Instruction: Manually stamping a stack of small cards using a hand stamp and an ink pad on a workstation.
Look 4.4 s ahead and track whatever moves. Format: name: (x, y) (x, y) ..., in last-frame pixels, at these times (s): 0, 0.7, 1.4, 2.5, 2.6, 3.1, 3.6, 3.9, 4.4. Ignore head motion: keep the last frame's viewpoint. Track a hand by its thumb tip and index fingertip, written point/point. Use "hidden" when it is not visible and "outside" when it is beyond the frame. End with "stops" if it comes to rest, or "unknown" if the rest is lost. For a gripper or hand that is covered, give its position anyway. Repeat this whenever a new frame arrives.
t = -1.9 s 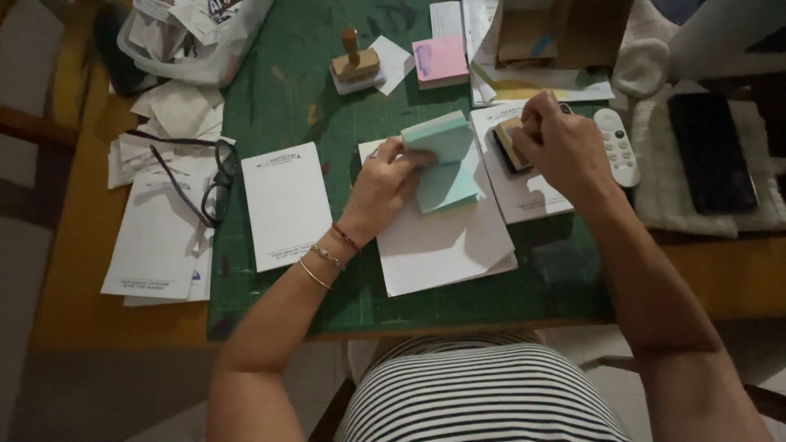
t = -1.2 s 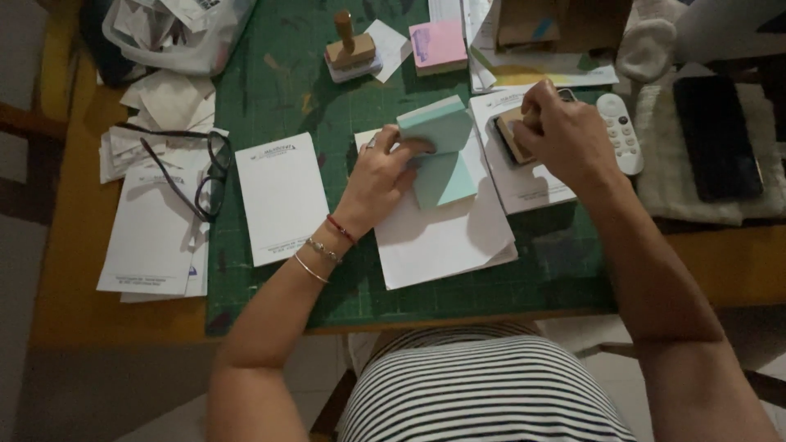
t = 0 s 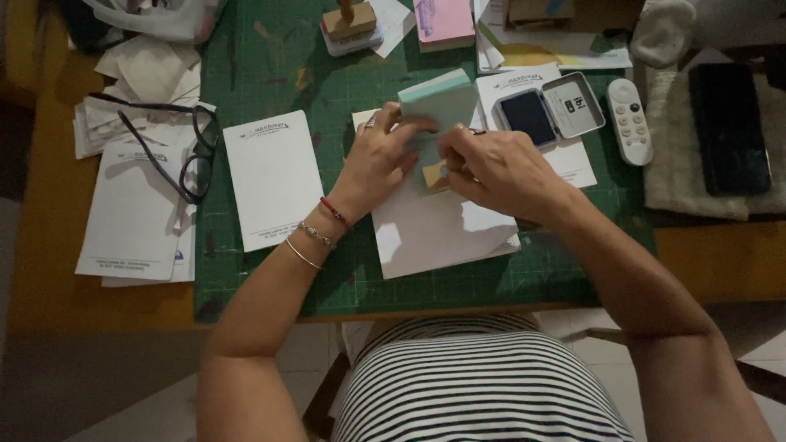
wooden hand stamp: (442, 171) (441, 177) (538, 106) (531, 116) (531, 115) (530, 114) (531, 113) (495, 155) (439, 171)
teal pad of small cards: (437, 123) (442, 123) (446, 138) (447, 146) (448, 144) (446, 145) (442, 137) (441, 134) (437, 121)
left hand: (413, 152)/(430, 127) (416, 151)/(435, 130) (435, 167)/(439, 141) (429, 158)/(427, 142) (420, 142)/(426, 137) (413, 132)/(415, 135) (421, 149)/(436, 132) (419, 155)/(437, 128) (421, 156)/(436, 124)
right hand: (449, 169)/(450, 156) (445, 177)/(452, 160) (540, 90)/(559, 88) (530, 95)/(547, 90) (531, 95)/(547, 91) (531, 94)/(548, 92) (532, 96)/(549, 87) (507, 155)/(512, 132) (447, 174)/(448, 154)

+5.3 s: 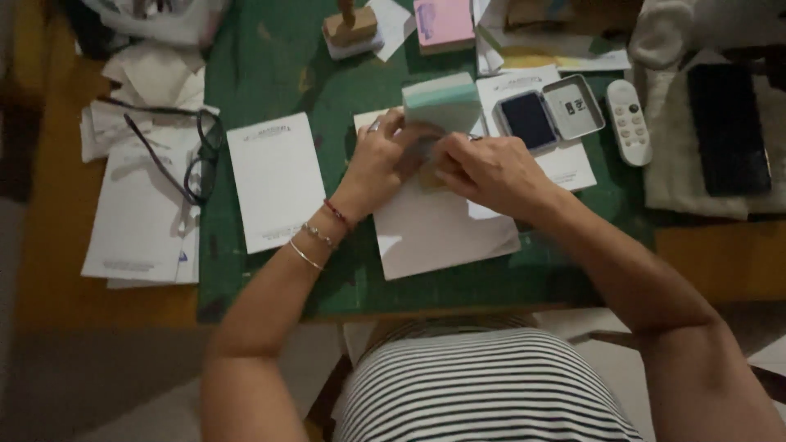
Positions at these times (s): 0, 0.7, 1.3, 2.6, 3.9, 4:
wooden hand stamp: (436, 173) (532, 111) stops
teal pad of small cards: (441, 123) (443, 139) (444, 137) (445, 138) stops
left hand: (426, 159)/(438, 130) (417, 156)/(436, 137) (419, 158)/(436, 135) (437, 179)/(438, 141) (414, 137)/(417, 134) (414, 132)/(413, 123)
right hand: (443, 172)/(447, 157) (530, 86)/(555, 87) (529, 90)/(548, 88) (531, 87)/(551, 89) (526, 89)/(544, 87) (526, 90)/(544, 92)

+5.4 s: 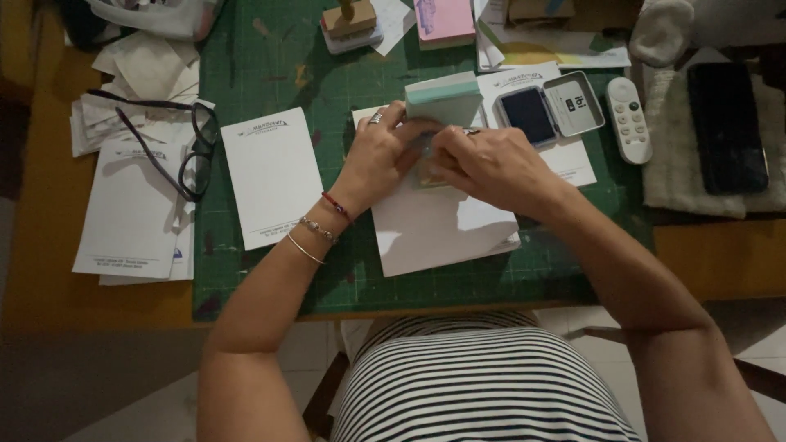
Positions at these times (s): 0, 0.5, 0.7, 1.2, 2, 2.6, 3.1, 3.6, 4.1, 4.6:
wooden hand stamp: (435, 169) (432, 168) (432, 170) (532, 105) (524, 112) (526, 112) stops
teal pad of small cards: (442, 117) (443, 115) (442, 119) (444, 137) stops
left hand: (422, 149)/(438, 127) (425, 149)/(440, 126) (422, 151)/(439, 127) (419, 145)/(437, 130) (434, 165)/(436, 129) (427, 157)/(435, 134) (417, 134)/(425, 130) (414, 129)/(419, 103) (416, 129)/(413, 116) (411, 128)/(415, 130)
right hand: (439, 170)/(442, 149) (437, 170)/(440, 155) (437, 167)/(441, 154) (533, 87)/(561, 73) (524, 82)/(545, 91) (522, 89)/(546, 86) (534, 88)/(546, 77) (525, 95)/(542, 82) stops

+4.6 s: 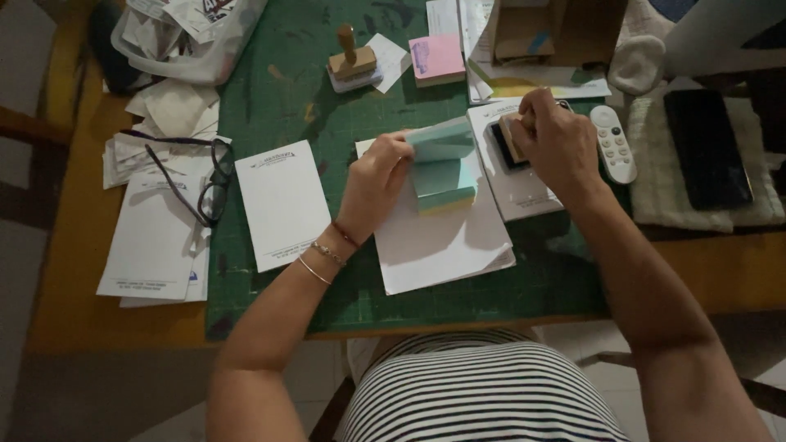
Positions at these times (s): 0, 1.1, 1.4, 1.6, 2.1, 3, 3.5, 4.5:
wooden hand stamp: (516, 135) (516, 136) (517, 136) (524, 130) (441, 185) (433, 193) (508, 148) (513, 140)
teal pad of small cards: (442, 167) (438, 159) (438, 159) (437, 159) (434, 151) (435, 150) (439, 158) (441, 162)
left hand: (408, 156)/(412, 158) (412, 177)/(430, 149) (414, 178)/(430, 148) (413, 176)/(430, 148) (417, 181)/(431, 146) (423, 176)/(429, 148) (409, 172)/(430, 156) (432, 204)/(433, 158)
right hand: (517, 123)/(527, 110) (518, 121)/(528, 115) (510, 117)/(527, 117) (529, 119)/(553, 105) (449, 186)/(444, 169) (439, 195)/(438, 177) (514, 141)/(534, 120) (519, 121)/(531, 117)

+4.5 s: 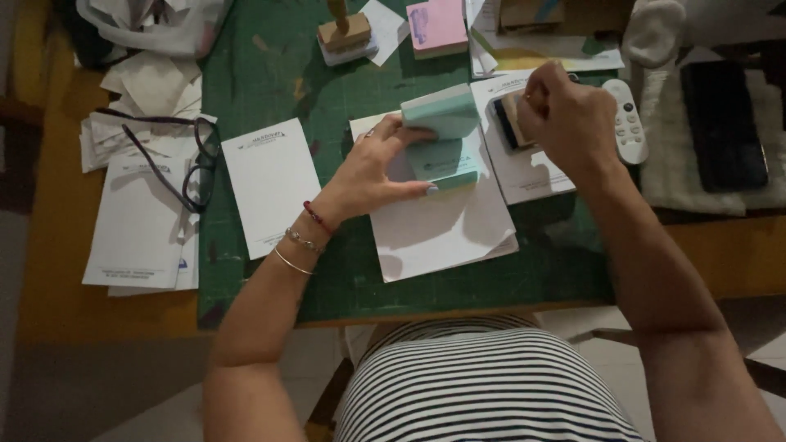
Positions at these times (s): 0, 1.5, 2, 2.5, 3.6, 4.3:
wooden hand stamp: (518, 117) (523, 112) (520, 113) (516, 111) (434, 177) (535, 97)
teal pad of small cards: (441, 142) (441, 143) (437, 140) (437, 139) (434, 126) (438, 137)
left hand: (432, 188)/(433, 137) (413, 141)/(425, 142) (410, 150)/(427, 133) stops
right hand: (524, 96)/(538, 92) (524, 96)/(537, 87) (521, 93)/(539, 88) (526, 107)/(549, 93) (437, 179)/(439, 162) (542, 83)/(563, 74)

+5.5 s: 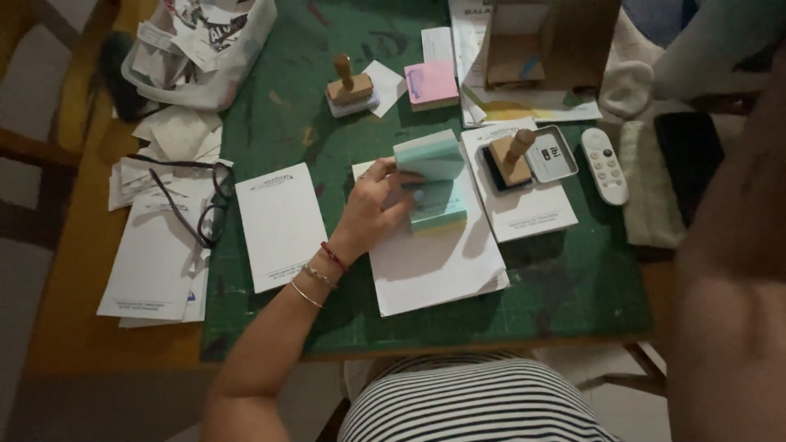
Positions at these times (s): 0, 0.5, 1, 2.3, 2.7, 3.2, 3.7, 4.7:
teal and yellow tumbler with handle: hidden hidden (704, 441) outside outside outside outside outside

